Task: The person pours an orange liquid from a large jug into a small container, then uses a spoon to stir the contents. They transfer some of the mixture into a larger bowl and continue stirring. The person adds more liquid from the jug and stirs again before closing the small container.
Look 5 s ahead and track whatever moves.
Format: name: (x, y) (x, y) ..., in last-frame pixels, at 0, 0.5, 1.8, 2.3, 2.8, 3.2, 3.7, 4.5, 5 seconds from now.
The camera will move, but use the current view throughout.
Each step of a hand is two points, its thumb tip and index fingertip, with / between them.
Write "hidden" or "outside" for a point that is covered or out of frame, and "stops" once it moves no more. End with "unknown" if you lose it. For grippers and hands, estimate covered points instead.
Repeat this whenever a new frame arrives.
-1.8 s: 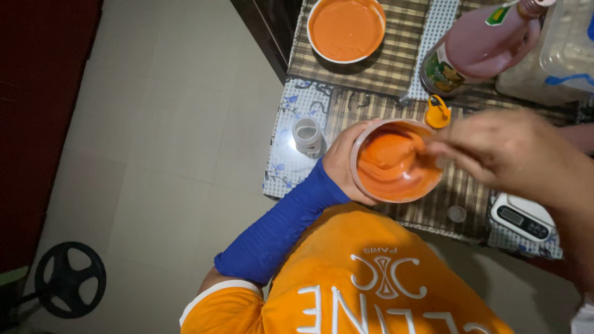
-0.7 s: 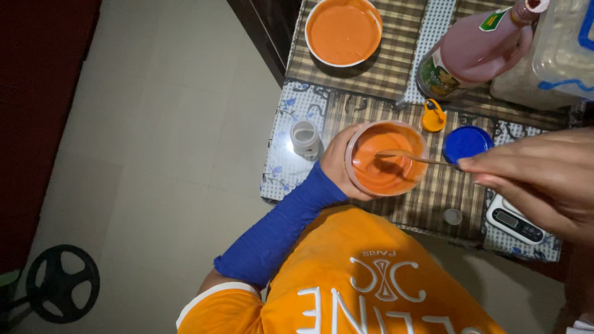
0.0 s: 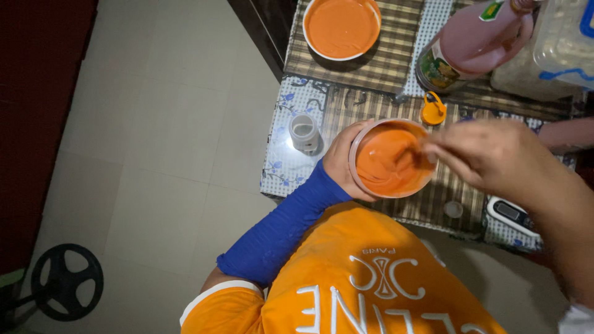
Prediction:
clear plastic tub of orange sauce: (394, 159) (395, 161) (397, 163) (398, 165) (396, 163) (391, 152) (389, 154) (369, 151) (336, 147)
metal spoon: (420, 149) (395, 161) (420, 139) (391, 178) (425, 164) (442, 178) (435, 163) (370, 178) (356, 145)
left hand: (382, 194)/(366, 123) (383, 197)/(369, 123) (385, 203)/(374, 125) (384, 202)/(375, 125) (382, 204)/(381, 127) (381, 189)/(361, 115) (384, 189)/(356, 118) (365, 187)/(337, 113) (339, 188)/(307, 111)
right hand: (421, 155)/(422, 147) (413, 168)/(404, 159) (429, 153)/(421, 139) (414, 183)/(406, 177) (468, 199)/(449, 176) (466, 186)/(462, 172) (454, 171)/(455, 160) (389, 188)/(380, 176) (358, 158)/(353, 151)

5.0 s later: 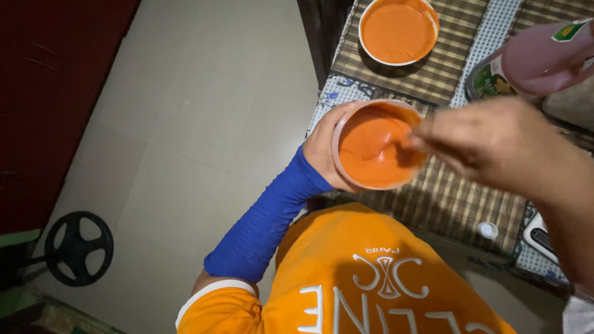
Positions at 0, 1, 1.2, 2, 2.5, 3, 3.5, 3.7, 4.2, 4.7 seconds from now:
clear plastic tub of orange sauce: (380, 146) (380, 96) (381, 96) (389, 104) (393, 114) (370, 130) (369, 129) (373, 132) (337, 124) (322, 127)
metal spoon: (407, 143) (382, 84) (395, 92) (411, 111) (386, 137) (385, 112) (381, 118) (360, 116) (358, 111) (332, 128)
left hand: (376, 186)/(356, 108) (359, 143)/(388, 57) (362, 142)/(390, 60) (368, 155)/(387, 71) (382, 171)/(382, 77) (339, 172)/(370, 88) (348, 181)/(363, 89) (356, 186)/(363, 92) (329, 175)/(323, 89) (311, 172)/(308, 94)
right hand: (406, 155)/(403, 149) (392, 64)/(392, 77) (402, 85)/(403, 76) (422, 108)/(425, 96) (403, 140)/(396, 133) (396, 136)/(394, 129) (387, 138)/(385, 126) (376, 116)/(379, 103) (369, 111)/(368, 103) (339, 128)/(334, 124)

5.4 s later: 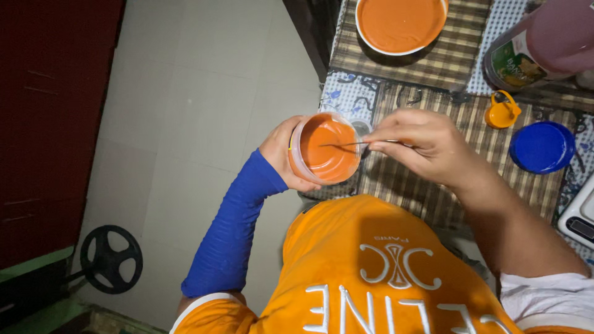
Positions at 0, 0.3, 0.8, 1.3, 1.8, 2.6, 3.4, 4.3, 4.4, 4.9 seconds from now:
clear plastic tub of orange sauce: (325, 149) (324, 145) (325, 137) stops
metal spoon: (357, 143) (368, 131) (363, 125) (368, 125) (368, 129) (368, 131) (371, 137) (365, 122) stops
left hand: (318, 185)/(308, 116) (317, 182)/(312, 115) (318, 172)/(322, 110) (318, 170)/(324, 111) (318, 171)/(323, 111) (311, 171)/(320, 110) (311, 171)/(320, 109) (312, 171)/(319, 103) stops
right hand: (376, 147)/(369, 137) (390, 136)/(383, 127) (384, 130)/(378, 122) (382, 131)/(378, 121) (380, 134)/(375, 123) (381, 136)/(375, 126) (387, 146)/(383, 136) (378, 133)/(375, 123) stops

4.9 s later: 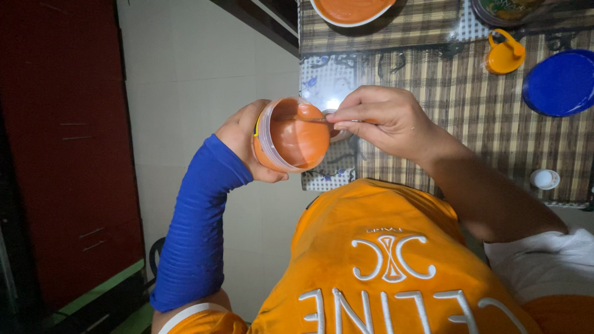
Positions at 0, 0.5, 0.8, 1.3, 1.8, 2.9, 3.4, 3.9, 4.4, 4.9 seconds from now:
metal spoon: (323, 120) (324, 123) (324, 124) (325, 123) (323, 125) (325, 128) (326, 128) (328, 129) stops
left hand: (284, 178)/(273, 104) (282, 176)/(272, 103) (282, 177)/(272, 103) (278, 174)/(271, 99) (278, 178)/(272, 104) (274, 174)/(268, 89) (271, 173)/(268, 87) (266, 171)/(268, 87) (263, 174)/(267, 83) (261, 175)/(266, 81)
right hand: (342, 126)/(331, 119) (344, 128)/(331, 120) (344, 129)/(333, 122) (343, 131)/(334, 122) (342, 135)/(334, 124) (344, 138)/(338, 130) (346, 139)/(338, 130) (348, 140)/(342, 131) (349, 143)/(341, 132) (352, 143)/(345, 134)

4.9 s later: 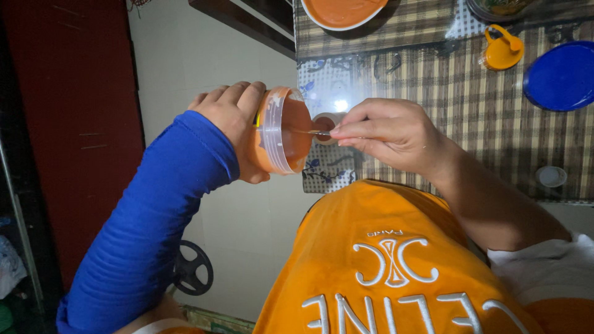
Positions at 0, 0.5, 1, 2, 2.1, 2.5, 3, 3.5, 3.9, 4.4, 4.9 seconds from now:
clear plastic tub of orange sauce: (280, 131) (279, 129) (277, 130) (286, 132) (288, 132) (293, 131) (293, 130) (292, 130) (293, 135) (294, 141) (296, 135)
metal spoon: (323, 133) (326, 132) (327, 132) (327, 136) (328, 136) (332, 142) (340, 141) (357, 133) (379, 113) (389, 106) (387, 110)
left hand: (258, 179)/(258, 84) (254, 179)/(263, 77) (253, 179)/(262, 76) (262, 179)/(272, 86) (264, 177)/(272, 87) (270, 176)/(281, 85) (279, 170)/(274, 93) (294, 166)/(276, 104) (296, 170)/(281, 107) (295, 174)/(280, 112) (299, 170)/(274, 103)
right hand: (346, 143)/(337, 134) (349, 144)/(344, 135) (351, 140)/(344, 133) (349, 146)/(345, 137) (349, 149)/(345, 140) (359, 160)/(349, 152) (364, 157)/(362, 144) (386, 141)/(385, 132) (414, 108)/(413, 102) (420, 107)/(419, 96) (414, 113)/(414, 104)

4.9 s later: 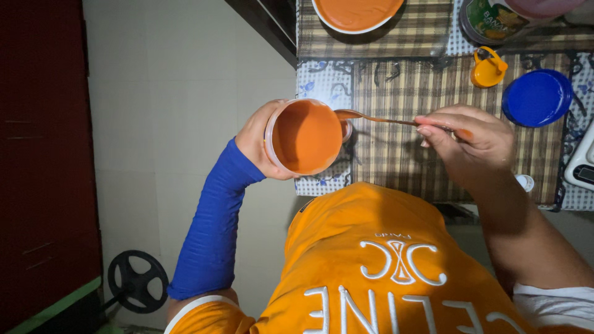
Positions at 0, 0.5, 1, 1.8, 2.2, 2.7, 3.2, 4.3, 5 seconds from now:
clear plastic tub of orange sauce: (303, 137) (300, 130) (297, 118) (266, 143) (285, 162) (292, 175) (286, 164) (417, 158) (408, 96)
metal spoon: (397, 122) (398, 124) (398, 128) (412, 110) (413, 99) (407, 105) (414, 114) (427, 143) (420, 105)
left hand: (301, 173)/(286, 103) (299, 169)/(289, 99) (299, 158)/(280, 90) (259, 182)/(254, 123) (280, 205)/(275, 134) (309, 212)/(302, 143) (302, 210)/(285, 128) (410, 189)/(403, 123) (392, 174)/(384, 151)
right hand: (422, 126)/(422, 118) (421, 130)/(422, 123) (420, 134)/(421, 125) (453, 114)/(453, 107) (480, 93)/(474, 92) (470, 96)/(462, 97) (475, 104)/(469, 104) (433, 150)/(433, 138) (429, 113)/(427, 106)

